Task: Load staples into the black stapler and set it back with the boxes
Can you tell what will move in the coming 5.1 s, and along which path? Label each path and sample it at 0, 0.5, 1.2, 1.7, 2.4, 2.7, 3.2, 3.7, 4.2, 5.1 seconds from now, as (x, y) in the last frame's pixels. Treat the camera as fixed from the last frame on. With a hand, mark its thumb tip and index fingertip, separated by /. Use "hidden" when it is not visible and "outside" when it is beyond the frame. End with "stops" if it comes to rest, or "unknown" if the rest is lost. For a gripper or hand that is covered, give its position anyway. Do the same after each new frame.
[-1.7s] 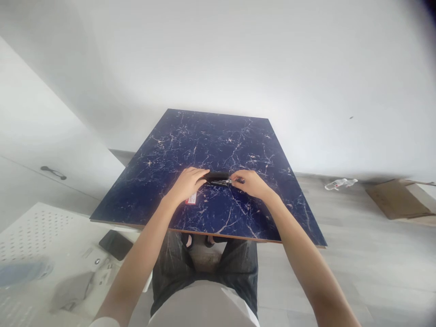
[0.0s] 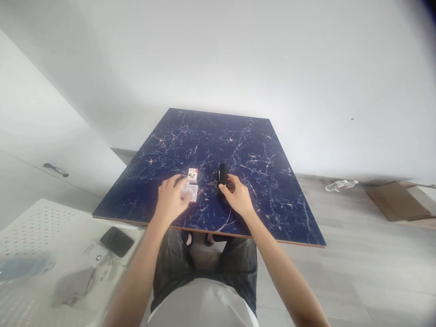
black stapler with orange button: (223, 177) (223, 177) (225, 177) (224, 177) (225, 177) (226, 178) (226, 179) (254, 171) (290, 168) (292, 168)
red and white sliding staple box: (189, 193) (193, 194) (214, 187) (215, 186) (215, 187) (215, 188) (216, 186) (244, 177) (280, 171) (280, 172)
small white printed box: (193, 174) (193, 174) (193, 174) (193, 174) (208, 170) (217, 172) (217, 173) (244, 165) (279, 161) (279, 161)
left hand: (192, 192)/(191, 179) (192, 200)/(196, 186) (217, 197)/(223, 177) (216, 195)/(220, 168) (207, 170)/(209, 165) (215, 182)/(219, 171) (215, 196)/(220, 176) (244, 187)/(243, 176) (281, 179)/(278, 166) (213, 173)/(215, 165)
right hand: (222, 186)/(225, 176) (223, 187)/(225, 178) (224, 188)/(225, 178) (225, 188)/(225, 178) (225, 188)/(226, 179) (225, 189)/(226, 178) (222, 194)/(226, 176) (251, 184)/(254, 172) (288, 178)/(293, 168) (217, 179)/(215, 167)

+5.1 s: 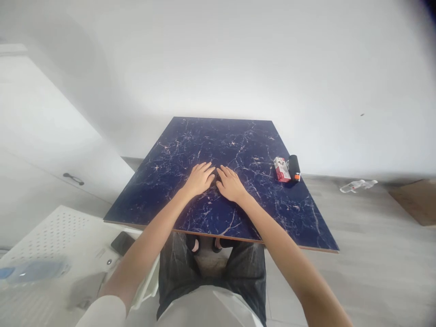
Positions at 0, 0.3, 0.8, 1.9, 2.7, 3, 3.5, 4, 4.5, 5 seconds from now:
black stapler with orange button: (294, 168) (294, 168) (294, 168) (294, 168) (294, 168) (294, 168) (288, 160) (233, 153) (199, 157) (165, 160)
red and white sliding staple box: (283, 174) (283, 174) (283, 174) (283, 174) (283, 174) (283, 174) (276, 170) (226, 165) (172, 170) (155, 164)
small white printed box: (279, 163) (279, 163) (279, 163) (279, 163) (279, 163) (279, 163) (275, 161) (226, 157) (174, 157) (164, 156)
left hand: (215, 176)/(217, 169) (213, 181)/(216, 174) (213, 181)/(215, 173) (213, 181)/(215, 173) (213, 181)/(215, 173) (210, 175)/(213, 171) (211, 177)/(215, 174) (206, 175)/(210, 171) (167, 169)/(171, 165) (162, 170)/(162, 167)
right hand: (219, 182)/(216, 170) (217, 182)/(214, 172) (217, 182)/(215, 173) (216, 182)/(215, 173) (216, 181)/(215, 173) (253, 158)/(260, 149) (271, 169)/(287, 153) (225, 165)/(233, 148) (172, 159)/(181, 147) (177, 161)/(171, 152)

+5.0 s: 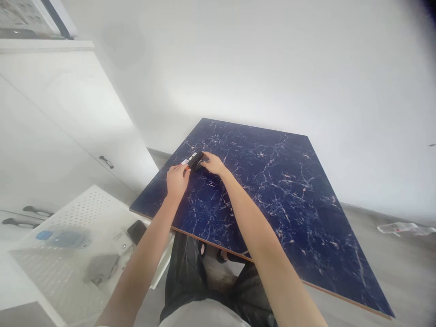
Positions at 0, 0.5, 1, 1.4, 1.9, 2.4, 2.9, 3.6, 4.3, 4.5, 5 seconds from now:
black stapler with orange button: (196, 161) (197, 162) (195, 162) (196, 162) (195, 164) (195, 163) (195, 164) (200, 155) (212, 162) stops
red and white sliding staple box: (185, 163) (183, 164) (183, 164) (183, 164) (183, 164) (183, 164) (183, 164) (183, 164) (182, 166) (184, 166) (198, 168)
silver strip of staples: hidden hidden hidden hidden (218, 161) hidden hidden (200, 170) (200, 170) (200, 170) hidden
left hand: (189, 170)/(189, 166) (187, 170)/(188, 167) (188, 171)/(187, 166) (188, 171)/(187, 167) (189, 171)/(187, 167) (192, 173)/(189, 166) (193, 174)/(190, 165) (187, 172)/(189, 162) (170, 168)/(177, 164) (176, 170)/(182, 166) (203, 174)/(206, 161)
right hand: (204, 163)/(200, 153) (207, 161)/(205, 160) (207, 157)/(208, 155) (210, 153)/(209, 153) (223, 157)/(220, 158) (210, 156)/(207, 153) (208, 162)/(202, 154) (195, 155)/(205, 147) (208, 163)/(215, 151) stops

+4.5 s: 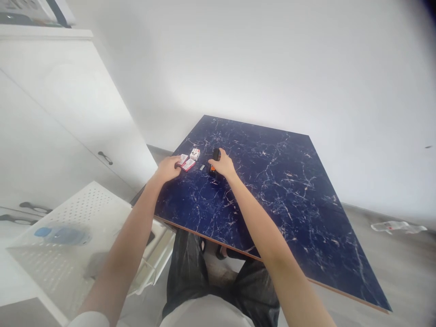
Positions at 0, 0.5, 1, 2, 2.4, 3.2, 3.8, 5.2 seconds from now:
black stapler with orange button: (215, 160) (216, 160) (223, 168) (249, 198) (249, 198) (251, 204) (250, 200) (247, 199)
red and white sliding staple box: (187, 163) (201, 165) (213, 186) (231, 198) stops
small white printed box: (195, 153) (202, 153) (212, 170) (234, 183) stops
silver strip of staples: (202, 167) hidden hidden (228, 204) (229, 217) (251, 218) (267, 219) (268, 232)
left hand: (179, 168)/(184, 163) (206, 172)/(209, 158) (216, 192)/(219, 179) (224, 207)/(228, 202) (225, 225)/(232, 224) (234, 201)/(238, 194) stops
right hand: (210, 161)/(219, 148) (211, 159)/(217, 150) (221, 170)/(224, 165) (252, 212)/(251, 205) (238, 224)/(230, 215) (262, 212)/(259, 209) (277, 213)/(274, 205) (276, 236)/(270, 230)

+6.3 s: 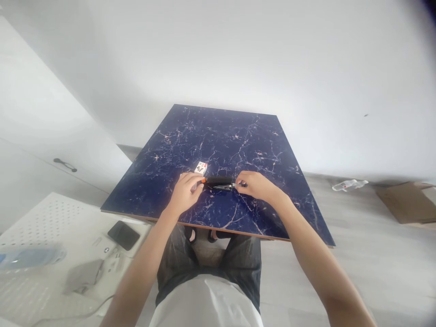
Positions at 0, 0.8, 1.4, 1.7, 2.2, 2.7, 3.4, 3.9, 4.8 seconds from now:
black stapler with orange button: (218, 183) (218, 183) (217, 180) (229, 178) stops
red and white sliding staple box: (190, 182) (190, 182) (190, 182) (190, 182) (187, 183) (208, 187) (219, 187) (218, 188) (218, 184)
small white printed box: (201, 168) (201, 168) (201, 168) (201, 168) (201, 168) (201, 168) (201, 168) (220, 172) (220, 170)
left hand: (202, 184)/(206, 180) (203, 187)/(206, 178) (206, 188)/(207, 174) (225, 202)/(223, 181) (186, 190)/(187, 175) (211, 199)/(215, 181) (214, 188)/(216, 178) (216, 181)/(223, 172) (217, 194)/(221, 175)
right hand: (239, 185)/(237, 186) (245, 185)/(244, 181) (234, 192)/(234, 183) (225, 186)/(233, 172) (227, 187)/(227, 180) (226, 188)/(228, 180) (226, 189)/(228, 179) (226, 189)/(227, 179) (225, 195)/(230, 174)

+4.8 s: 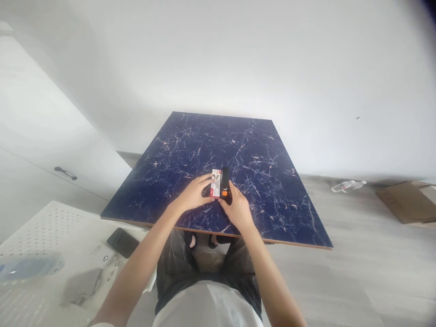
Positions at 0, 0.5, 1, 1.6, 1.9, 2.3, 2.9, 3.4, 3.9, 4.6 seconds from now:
black stapler with orange button: (225, 183) (226, 182) (258, 173) (292, 166) stops
red and white sliding staple box: (215, 189) (216, 189) (248, 179) (282, 170) stops
small white printed box: (217, 175) (217, 175) (248, 167) (279, 160) stops
left hand: (215, 198)/(219, 180) (216, 198)/(219, 181) (247, 188)/(248, 174) (282, 178)/(281, 167) (279, 181)/(278, 160) (219, 174)/(223, 168) (219, 177)/(220, 167) stops
right hand: (223, 199)/(227, 179) (224, 199)/(227, 179) (256, 188)/(259, 172) (288, 179)/(293, 170) (293, 182)/(304, 169) (219, 184)/(219, 172) (218, 184)/(220, 169) (219, 184)/(219, 173) stops

